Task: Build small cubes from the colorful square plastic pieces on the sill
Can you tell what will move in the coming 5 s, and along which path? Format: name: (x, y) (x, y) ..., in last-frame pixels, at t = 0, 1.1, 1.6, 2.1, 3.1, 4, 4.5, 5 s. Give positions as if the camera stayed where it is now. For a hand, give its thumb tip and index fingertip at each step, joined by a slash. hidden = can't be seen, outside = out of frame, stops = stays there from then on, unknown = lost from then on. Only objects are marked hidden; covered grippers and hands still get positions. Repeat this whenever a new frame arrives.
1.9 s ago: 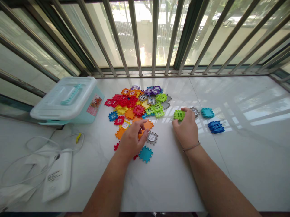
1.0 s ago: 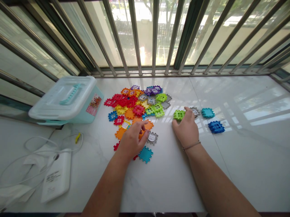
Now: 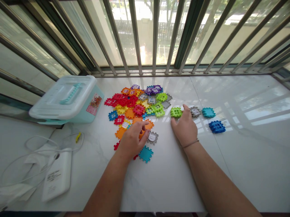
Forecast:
gray square piece with white center: (153, 137) (150, 132) (150, 132) (150, 130) (151, 129) stops
right hand: (175, 118)/(183, 105) (158, 128)/(155, 121) (149, 141)/(150, 124) (150, 137)/(151, 126) (152, 134)/(153, 127) stops

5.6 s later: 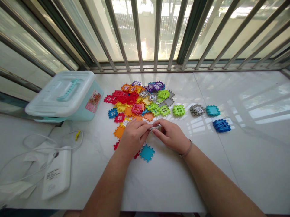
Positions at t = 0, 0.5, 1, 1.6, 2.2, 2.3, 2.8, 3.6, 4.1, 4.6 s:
right hand: (153, 131)/(153, 127) (154, 132)/(154, 129) (154, 133)/(154, 129) (155, 135)/(157, 129) (156, 133)/(157, 127) (155, 134)/(157, 127) (155, 131)/(156, 123) stops

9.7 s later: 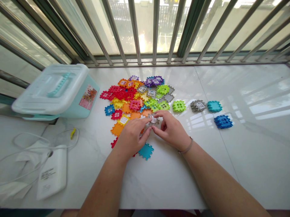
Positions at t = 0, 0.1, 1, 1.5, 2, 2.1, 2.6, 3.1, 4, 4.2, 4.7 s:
gray square piece with white center: (154, 120) (154, 120) (154, 120) (154, 119) (155, 117) (155, 117) (153, 121) (151, 124) stops
left hand: (150, 129)/(153, 121) (150, 128)/(154, 120) (150, 128)/(154, 120) (150, 128)/(154, 119) (149, 128)/(153, 119) (149, 128)/(153, 119) (147, 127)/(151, 120) (146, 126)/(150, 122) (153, 131)/(150, 116) stops
right hand: (153, 128)/(154, 118) (153, 128)/(154, 119) (153, 127)/(154, 118) (154, 127)/(155, 118) (155, 125)/(157, 115) (155, 125)/(157, 116) (152, 128)/(153, 123) (150, 130)/(152, 123) (152, 131)/(152, 128) stops

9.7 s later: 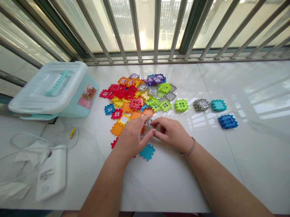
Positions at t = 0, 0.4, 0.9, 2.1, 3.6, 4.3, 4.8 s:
gray square piece with white center: (150, 124) (150, 124) (150, 123) (150, 123) (154, 121) stops
left hand: (153, 130)/(152, 116) (153, 130)/(152, 116) (153, 130)/(152, 116) (153, 130)/(152, 116) (150, 129)/(151, 113) (150, 127)/(147, 114) (148, 126)/(147, 113)
right hand: (152, 132)/(152, 127) (152, 132)/(152, 128) (153, 132)/(152, 128) (153, 132)/(152, 127) (152, 129)/(158, 118) (151, 131)/(162, 121) (152, 129)/(160, 120)

